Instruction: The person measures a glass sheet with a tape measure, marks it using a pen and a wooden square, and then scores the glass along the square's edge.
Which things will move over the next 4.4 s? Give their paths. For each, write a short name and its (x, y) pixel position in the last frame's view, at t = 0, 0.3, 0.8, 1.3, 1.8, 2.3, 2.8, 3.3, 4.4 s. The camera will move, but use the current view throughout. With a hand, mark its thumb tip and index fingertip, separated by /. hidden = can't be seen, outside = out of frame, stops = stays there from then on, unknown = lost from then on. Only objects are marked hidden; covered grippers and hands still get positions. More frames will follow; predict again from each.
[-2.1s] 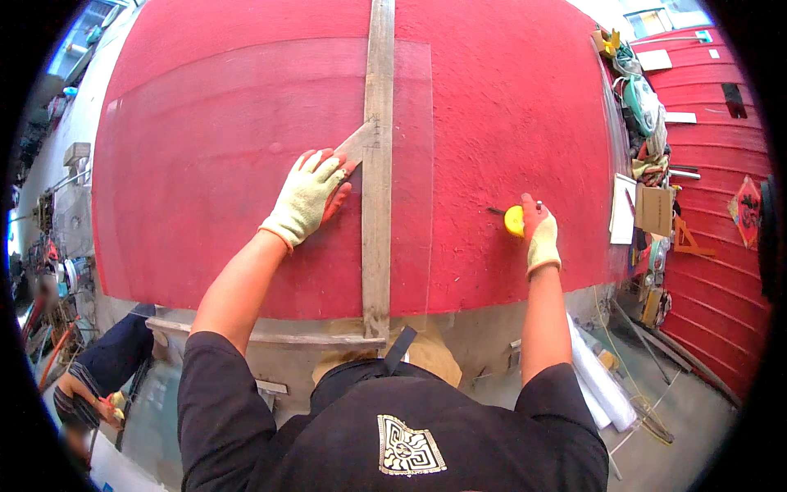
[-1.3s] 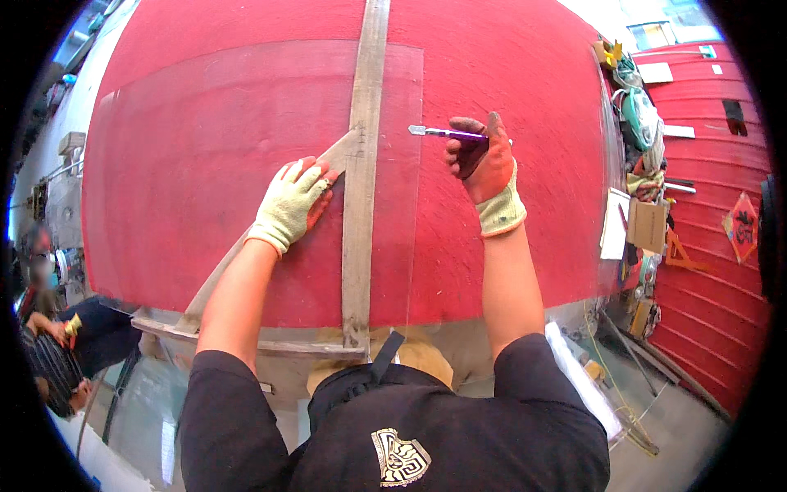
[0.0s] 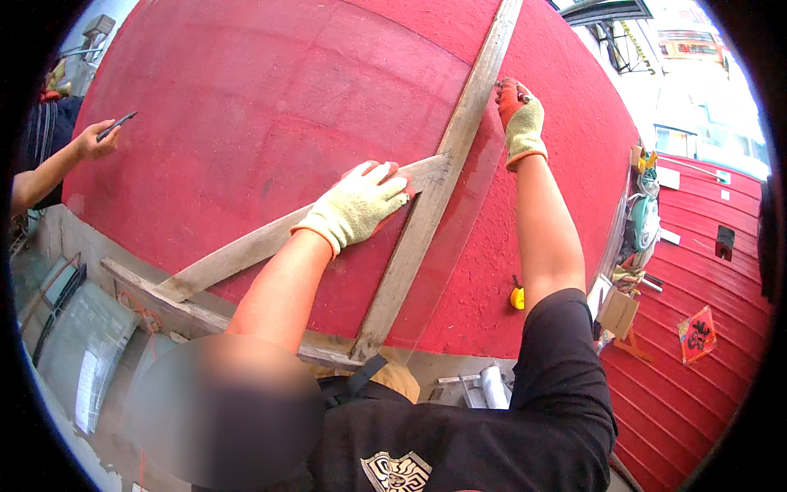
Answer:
purple glass cutter: (514, 92) (513, 94) (514, 94) (516, 96) (516, 92) (486, 173) (404, 337) (364, 393) (367, 351)
large wooden square: (440, 182) (441, 181) (441, 180) (442, 180) (442, 179) (440, 184) (433, 195) (419, 224) (429, 164)
narrow glass strip: hidden hidden hidden hidden hidden hidden hidden (427, 282) (449, 268)
left hand: (389, 211)/(412, 191) (387, 212)/(413, 190) (386, 214)/(413, 191) (388, 213)/(413, 192) (389, 212)/(413, 192) (388, 209)/(413, 188) (394, 197)/(410, 182) (404, 194)/(420, 179) (280, 224)/(255, 186)
right hand: (506, 82)/(498, 85) (506, 84)/(500, 86) (504, 83)/(502, 85) (506, 85)/(501, 87) (509, 83)/(500, 88) (481, 158)/(474, 156) (397, 336)/(403, 324) (355, 386)/(353, 386) (378, 327)/(366, 325)

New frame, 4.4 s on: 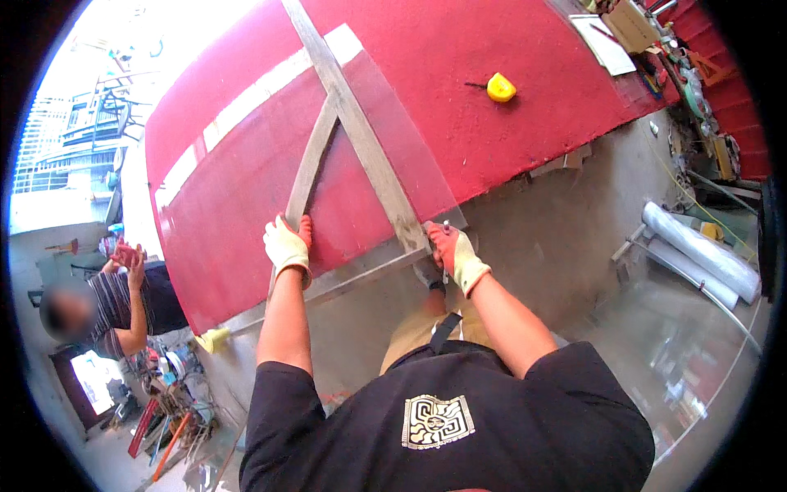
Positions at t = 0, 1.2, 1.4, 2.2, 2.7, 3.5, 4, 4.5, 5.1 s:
purple glass cutter: (445, 252) (581, 128) (587, 138) (570, 155) (627, 176) (721, 81) hidden hidden hidden
large wooden square: (344, 105) (362, 133) (362, 152) (523, 105) (613, 163) (732, 134) (740, 187) (677, 158) (667, 118)
narrow glass strip: (400, 129) (553, 30) (547, 34) (546, 42) stops
left hand: (306, 219)/(277, 215) (364, 262)/(331, 269) (383, 289)/(351, 301) (501, 295)/(466, 299) (575, 242)/(547, 224) (693, 191)/(691, 195) (677, 199)/(664, 192) (596, 166)/(585, 167) (537, 155)/(524, 154)
right hand: (428, 223)/(425, 232) (582, 100)/(569, 100) (583, 106)/(571, 116) (573, 171)/(558, 149) (627, 187)/(621, 181) (725, 74)/(709, 69) (755, 156)/(739, 144) (668, 152)/(671, 145) (664, 106)/(666, 106)

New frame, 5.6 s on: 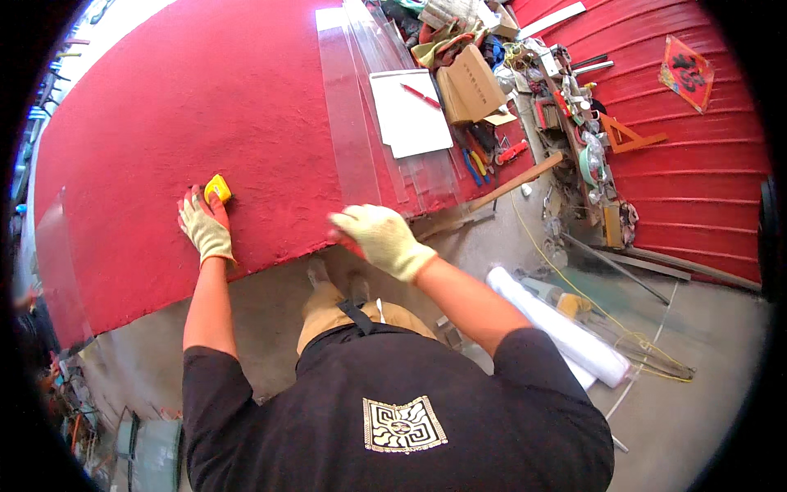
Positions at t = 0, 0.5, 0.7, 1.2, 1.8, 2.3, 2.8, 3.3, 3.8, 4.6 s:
right hand: (342, 235)/(338, 220) (292, 198)/(273, 188) (344, 161)/(345, 135) (328, 176)/(327, 158) (321, 168)/(321, 151) (311, 162)/(314, 141) stops

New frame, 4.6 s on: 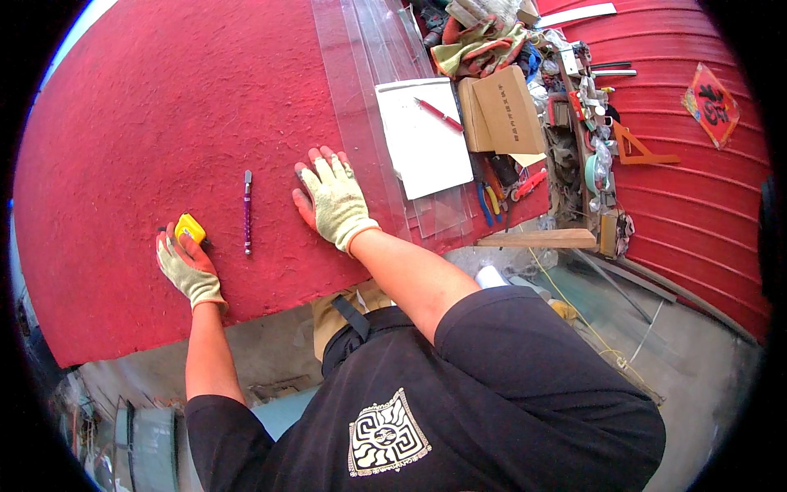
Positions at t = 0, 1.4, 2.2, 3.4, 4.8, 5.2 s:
yellow tape measure: (189, 229) (189, 229) (189, 229) (187, 232) (175, 306) outside
left hand: (183, 237)/(169, 225) (183, 237)/(170, 225) (183, 237)/(169, 225) (186, 235)/(173, 230) (186, 288)/(163, 285) outside/(160, 488)
right hand: (298, 193)/(301, 164) (299, 193)/(301, 164) (297, 193)/(302, 166) (299, 191)/(302, 166) (326, 152)/(328, 129) (324, 150)/(328, 130)

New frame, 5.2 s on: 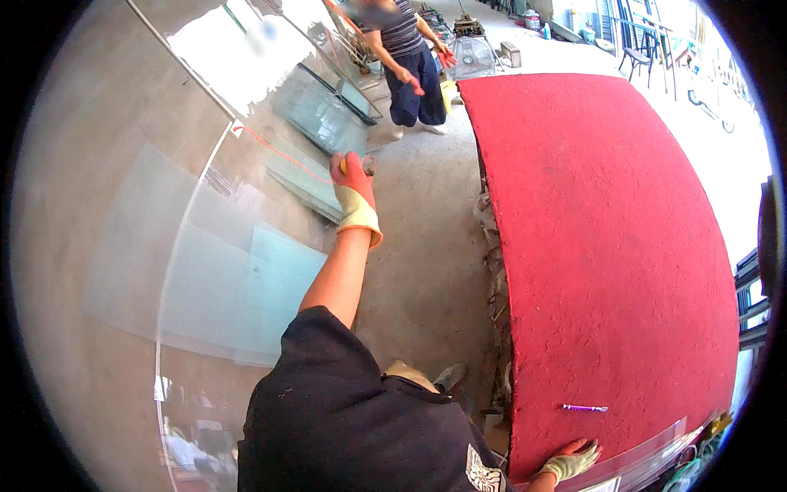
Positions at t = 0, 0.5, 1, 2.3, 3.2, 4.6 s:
yellow tape measure: (343, 165) (540, 272) (569, 336) (642, 413) stops
purple glass cutter: (584, 407) (584, 407) (584, 407) (584, 399) (620, 430) (620, 430)
left hand: (356, 157)/(357, 158) (547, 285)/(542, 262) (561, 352)/(575, 327) (572, 402)/(590, 383) (588, 341)/(597, 328) (541, 285)/(538, 267)
right hand: (586, 442)/(597, 442) (577, 444)/(590, 444) (574, 443)/(587, 443) (577, 436)/(588, 438) (572, 442)/(586, 442) (569, 443)/(584, 443)

